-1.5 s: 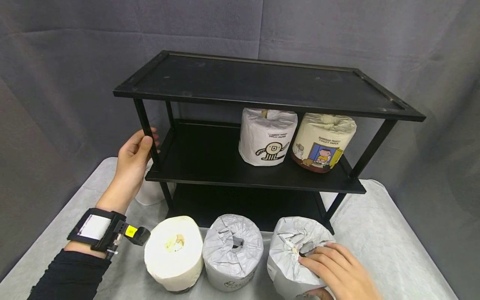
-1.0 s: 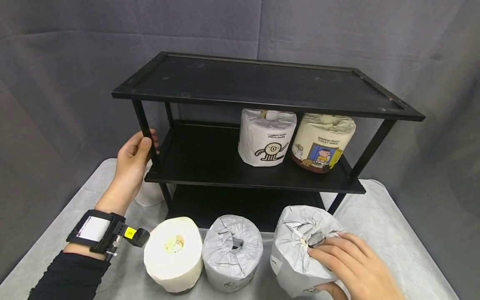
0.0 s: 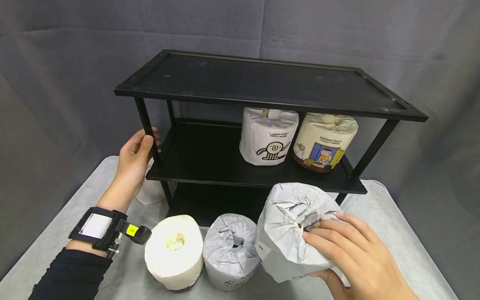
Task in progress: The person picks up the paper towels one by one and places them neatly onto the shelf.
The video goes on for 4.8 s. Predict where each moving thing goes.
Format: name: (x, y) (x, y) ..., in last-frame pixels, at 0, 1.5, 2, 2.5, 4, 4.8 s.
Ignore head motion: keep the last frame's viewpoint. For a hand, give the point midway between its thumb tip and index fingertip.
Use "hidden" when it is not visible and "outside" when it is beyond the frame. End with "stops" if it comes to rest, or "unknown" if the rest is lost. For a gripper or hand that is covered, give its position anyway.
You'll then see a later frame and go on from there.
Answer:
large grey-wrapped paper roll with cartoon print: (295, 232) (254, 185) (237, 176) (225, 170) (209, 156) (204, 149)
right hand: (303, 244) (263, 192) (247, 180) (236, 173) (223, 151) (218, 148)

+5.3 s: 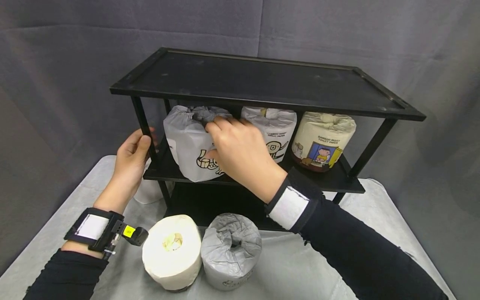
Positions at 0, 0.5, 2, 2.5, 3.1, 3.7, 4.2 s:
large grey-wrapped paper roll with cartoon print: (199, 143) (196, 138) (195, 136) (195, 136) stops
right hand: (213, 143) (209, 138) (210, 134) (210, 135) (203, 137) (197, 135) (197, 132)

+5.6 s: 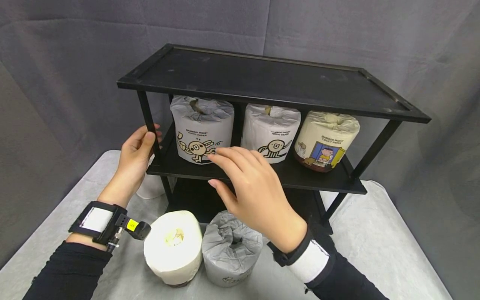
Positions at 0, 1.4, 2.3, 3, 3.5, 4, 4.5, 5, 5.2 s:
grey-wrapped paper roll with cartoon print: (232, 249) (232, 249) (232, 249) (231, 248) (231, 248) (234, 243) (248, 229) (261, 221) (268, 219)
right hand: (214, 166) (233, 234) (232, 251) (229, 257) (231, 258) (235, 250) (247, 235) (260, 226) (266, 223)

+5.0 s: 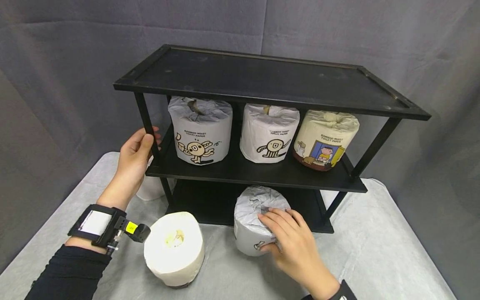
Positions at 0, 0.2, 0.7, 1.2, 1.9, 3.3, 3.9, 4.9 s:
grey-wrapped paper roll with cartoon print: (261, 221) (268, 219) (284, 215) (295, 211) (301, 209) (300, 201) stops
right hand: (260, 226) (266, 223) (281, 218) (292, 213) (297, 211) (296, 198) (296, 196) (305, 198)

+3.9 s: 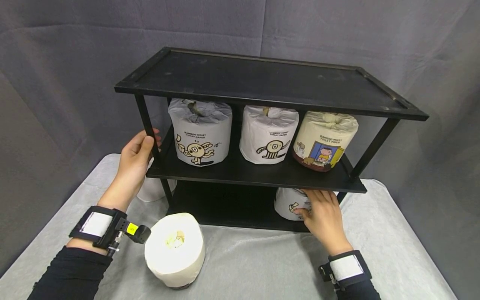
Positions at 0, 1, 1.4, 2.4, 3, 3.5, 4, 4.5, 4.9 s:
right hand: (296, 197) (305, 199) (309, 197) (304, 196) (302, 195) (303, 197) (316, 198) (335, 198) (341, 197)

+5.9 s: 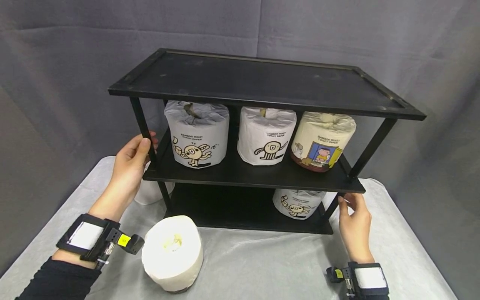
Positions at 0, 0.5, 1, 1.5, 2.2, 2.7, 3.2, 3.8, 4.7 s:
cream-wrapped paper roll with brown base: (173, 253) (173, 253) (173, 253) (173, 253) (173, 253) (173, 253) (175, 253) (177, 252) (199, 238)
left hand: (160, 138) (156, 139) (143, 158) (154, 188) (175, 243) (178, 260) (177, 261) (181, 259) (204, 239)

